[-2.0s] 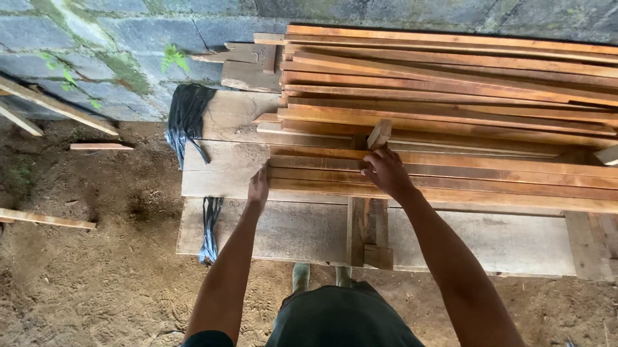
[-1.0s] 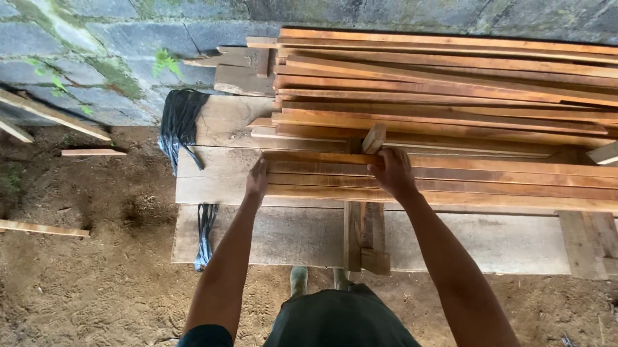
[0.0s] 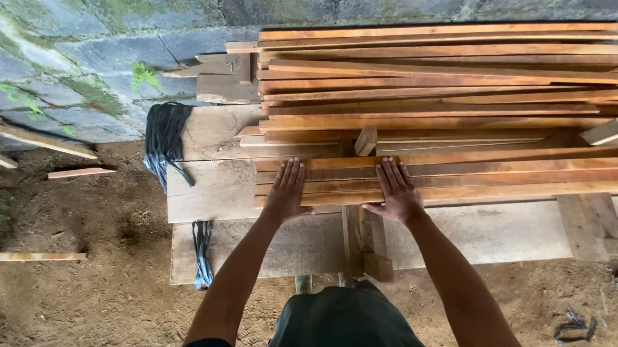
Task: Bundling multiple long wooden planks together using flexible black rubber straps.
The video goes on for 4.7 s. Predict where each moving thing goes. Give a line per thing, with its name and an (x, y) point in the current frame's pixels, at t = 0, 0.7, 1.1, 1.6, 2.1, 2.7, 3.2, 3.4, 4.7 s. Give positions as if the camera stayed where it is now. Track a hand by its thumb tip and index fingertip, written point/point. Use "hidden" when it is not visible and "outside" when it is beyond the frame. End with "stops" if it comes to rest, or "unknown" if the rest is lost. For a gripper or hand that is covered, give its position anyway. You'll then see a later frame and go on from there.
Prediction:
left hand: (312, 216)/(303, 165) (350, 203)/(349, 167) (352, 209)/(350, 162) (362, 208)/(355, 161) (401, 206)/(396, 161) (394, 207)/(398, 160) (389, 203)/(395, 158) (411, 202)/(416, 156) (407, 204)/(422, 159)
right hand: (364, 203)/(376, 163) (356, 204)/(374, 163) (383, 204)/(385, 166) (424, 200)/(447, 154) (423, 202)/(445, 156) (424, 200)/(448, 157) (421, 198)/(445, 154) (415, 193)/(432, 158) (516, 197)/(527, 155)

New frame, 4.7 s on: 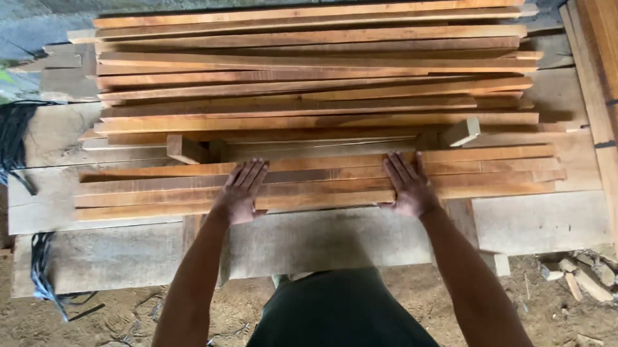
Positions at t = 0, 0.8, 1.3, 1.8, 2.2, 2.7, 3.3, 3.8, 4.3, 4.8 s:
long light orange wooden plank: (317, 200) (317, 200) (321, 190) (326, 199) (319, 206) (318, 206) (319, 199) (318, 222) (317, 229) (319, 224)
left hand: (264, 212)/(267, 167) (262, 201)/(257, 202) (253, 192)/(251, 193) (258, 202)/(252, 200) (253, 210)/(252, 209) (257, 204)/(255, 197) (256, 204)/(254, 200) (259, 229)/(255, 225) (257, 240)/(252, 234) (302, 239)/(297, 232)
right hand: (376, 204)/(384, 161) (405, 206)/(407, 208) (424, 186)/(411, 192) (426, 193)/(419, 197) (421, 200)/(413, 207) (398, 204)/(402, 195) (397, 211)/(402, 199) (399, 235)/(403, 222) (396, 241)/(403, 225) (356, 238)/(361, 227)

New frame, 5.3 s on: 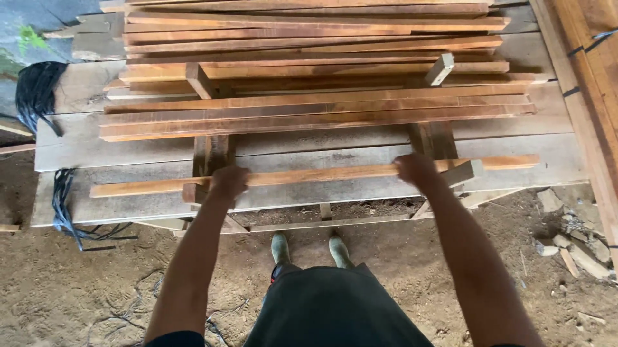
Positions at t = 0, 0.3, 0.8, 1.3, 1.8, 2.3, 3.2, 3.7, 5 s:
long reddish wooden plank: (319, 120) (319, 120) (319, 120) (319, 120) (319, 120) (308, 116) (312, 123) (317, 123) (318, 137)
left hand: (245, 188)/(246, 175) (249, 190)/(245, 174) (258, 176)/(246, 179) (266, 176)/(267, 175) (266, 176)/(266, 173) (255, 123)/(261, 131) (251, 131)/(249, 141) (248, 134)/(239, 135) (258, 143)/(257, 140)
right hand: (400, 176)/(399, 167) (395, 181)/(399, 164) (384, 170)/(397, 168) (386, 171)/(391, 167) (382, 171)/(387, 165) (393, 108)/(390, 122) (400, 115)/(401, 121) (405, 115)/(406, 123) (385, 138)/(391, 132)

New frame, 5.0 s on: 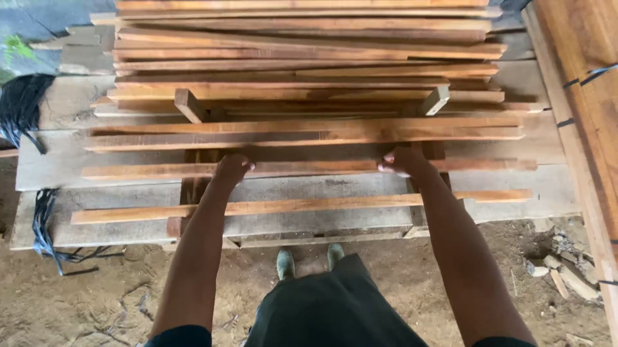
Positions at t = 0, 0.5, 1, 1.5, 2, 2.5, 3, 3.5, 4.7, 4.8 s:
long reddish wooden plank: (311, 168) (311, 179) (312, 184) (310, 189) (310, 192) (309, 191) (311, 192) (308, 193) (310, 185) (310, 185)
left hand: (250, 167)/(249, 164) (251, 179)/(251, 176) (252, 185)/(253, 182) (251, 189)/(252, 189) (290, 217)/(277, 190) (251, 216)/(250, 193) (240, 215)/(239, 195) (244, 222)/(240, 194) (231, 137)/(237, 145) (231, 143)/(234, 148)
right hand: (379, 167)/(385, 160) (380, 179)/(388, 177) (384, 182)/(384, 179) (380, 189)/(383, 184) (341, 215)/(341, 191) (374, 209)/(374, 188) (389, 209)/(389, 189) (364, 198)/(373, 185) (385, 124)/(377, 139) (384, 124)/(379, 138)

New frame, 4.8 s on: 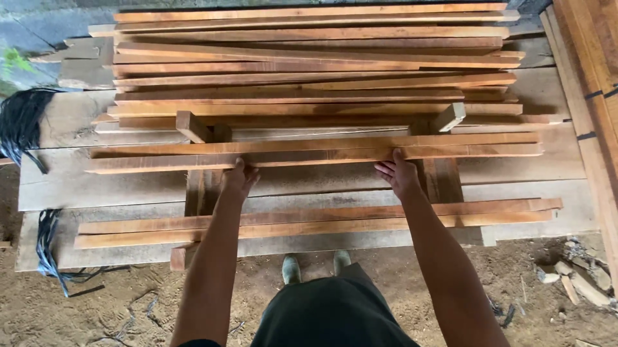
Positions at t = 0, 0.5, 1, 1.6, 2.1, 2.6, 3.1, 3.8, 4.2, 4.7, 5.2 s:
long wooden plank with dark patch: (315, 157) (320, 161) (317, 170) (315, 165) (318, 181) (319, 198) (320, 204) (320, 199) (316, 201) stops
left hand: (238, 160)/(241, 164) (240, 162)/(240, 163) (236, 169)/(215, 183) (250, 163)/(245, 161) (252, 181)/(248, 175) (252, 198)/(250, 194) (275, 245)/(257, 195) (237, 231)/(239, 198) (235, 229)/(235, 195) (241, 213)/(235, 196) (241, 238)/(239, 198)
right hand: (398, 147)/(392, 158) (399, 153)/(395, 163) (406, 163)/(407, 169) (375, 164)/(381, 160) (376, 178)/(383, 173) (381, 198)/(385, 193) (374, 243)/(384, 189) (392, 229)/(388, 187) (394, 229)/(390, 192) (363, 211)/(380, 182) (363, 196)/(382, 186)

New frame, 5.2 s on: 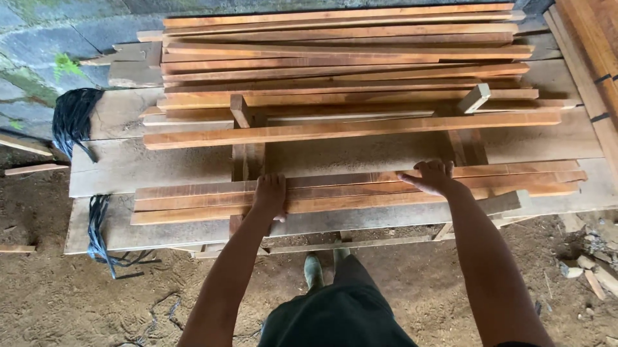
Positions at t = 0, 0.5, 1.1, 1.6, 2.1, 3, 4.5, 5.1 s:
long orange wooden plank: (351, 128) (351, 128) (351, 132) (352, 132) (348, 132) (350, 132) (361, 164) (362, 164)
left hand: (282, 221)/(280, 182) (305, 204)/(280, 182) (292, 152)/(287, 134) (301, 132)/(293, 135) (305, 131)/(296, 137) (300, 133)/(291, 136) (307, 168)/(299, 167) (312, 169)/(298, 169)
right hand: (399, 176)/(414, 168) (398, 183)/(412, 177) (419, 138)/(424, 117) (411, 121)/(415, 124) (409, 125)/(416, 125) (410, 124)/(418, 125) (418, 158)/(430, 148) (418, 155)/(435, 157)

